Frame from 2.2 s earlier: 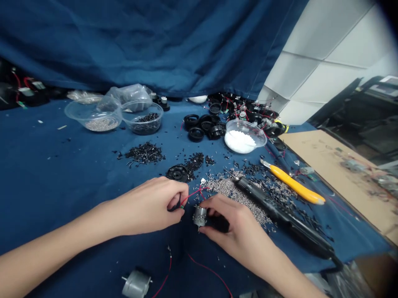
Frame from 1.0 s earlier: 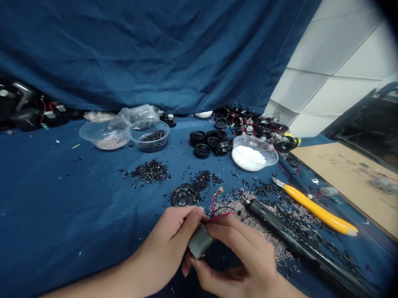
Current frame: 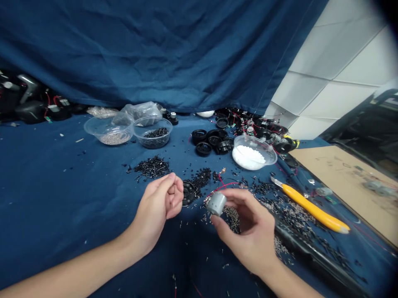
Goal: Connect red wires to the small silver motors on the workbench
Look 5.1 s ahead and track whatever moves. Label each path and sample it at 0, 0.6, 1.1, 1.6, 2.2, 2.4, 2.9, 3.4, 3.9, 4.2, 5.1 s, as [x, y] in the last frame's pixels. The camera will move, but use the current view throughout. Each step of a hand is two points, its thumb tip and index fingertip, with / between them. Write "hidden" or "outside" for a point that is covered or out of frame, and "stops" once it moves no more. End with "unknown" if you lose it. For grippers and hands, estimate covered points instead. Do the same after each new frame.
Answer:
small silver motor with red wires and a green circuit board: [216, 204] [240, 195] [222, 206] [239, 188] [241, 192] [236, 192] [229, 200] [222, 201] [238, 187] [235, 185] [229, 199]
left hand: [181, 177]/[183, 195] [228, 204]/[232, 218] [222, 190]/[205, 217] [227, 201]/[212, 224] [237, 213]/[221, 220] [236, 210]/[233, 207] [229, 197]/[211, 210] [217, 183]/[206, 204] [231, 211]/[236, 205] [224, 200]/[227, 190] [232, 207]/[235, 194]
right hand: [216, 217]/[220, 197] [236, 207]/[241, 185] [221, 215]/[223, 194] [227, 199]/[235, 181] [231, 202]/[234, 180] [230, 203]/[228, 179] [223, 213]/[220, 186] [216, 213]/[214, 188] [238, 194]/[229, 179] [242, 184]/[223, 184] [237, 190]/[211, 197]

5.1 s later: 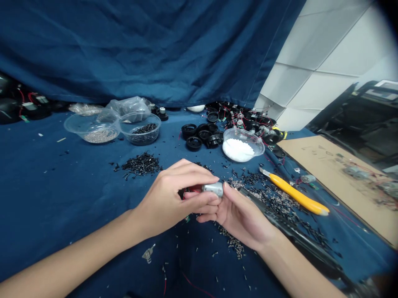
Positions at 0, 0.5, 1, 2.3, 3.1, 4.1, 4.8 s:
small silver motor with red wires and a green circuit board: [213, 190] [212, 191] [204, 194] [211, 188] [206, 196] [136, 244] [45, 220]
left hand: [216, 198]/[219, 185] [210, 197]/[221, 184] [204, 186]/[206, 185] [214, 187]/[209, 193] [186, 281]/[187, 277] [126, 246]/[141, 236] [45, 220]/[69, 222]
right hand: [221, 181]/[195, 190] [214, 187]/[197, 205] [210, 183]/[186, 193] [214, 182]/[197, 197] [210, 197]/[195, 194] [193, 260]/[193, 270] [234, 255]/[217, 245]

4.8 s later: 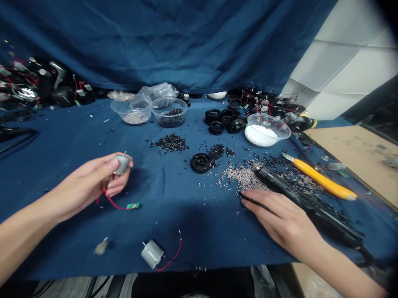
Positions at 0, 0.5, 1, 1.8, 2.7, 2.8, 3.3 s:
small silver motor with red wires and a green circuit board: [121, 164] [148, 176] [178, 183] [197, 191] stops
left hand: [123, 163]/[132, 170] [150, 168]/[162, 183] [183, 175]/[189, 194] [204, 180]/[203, 198] [199, 180]/[207, 185] stops
right hand: [254, 212]/[239, 205] [224, 210]/[215, 190] unknown

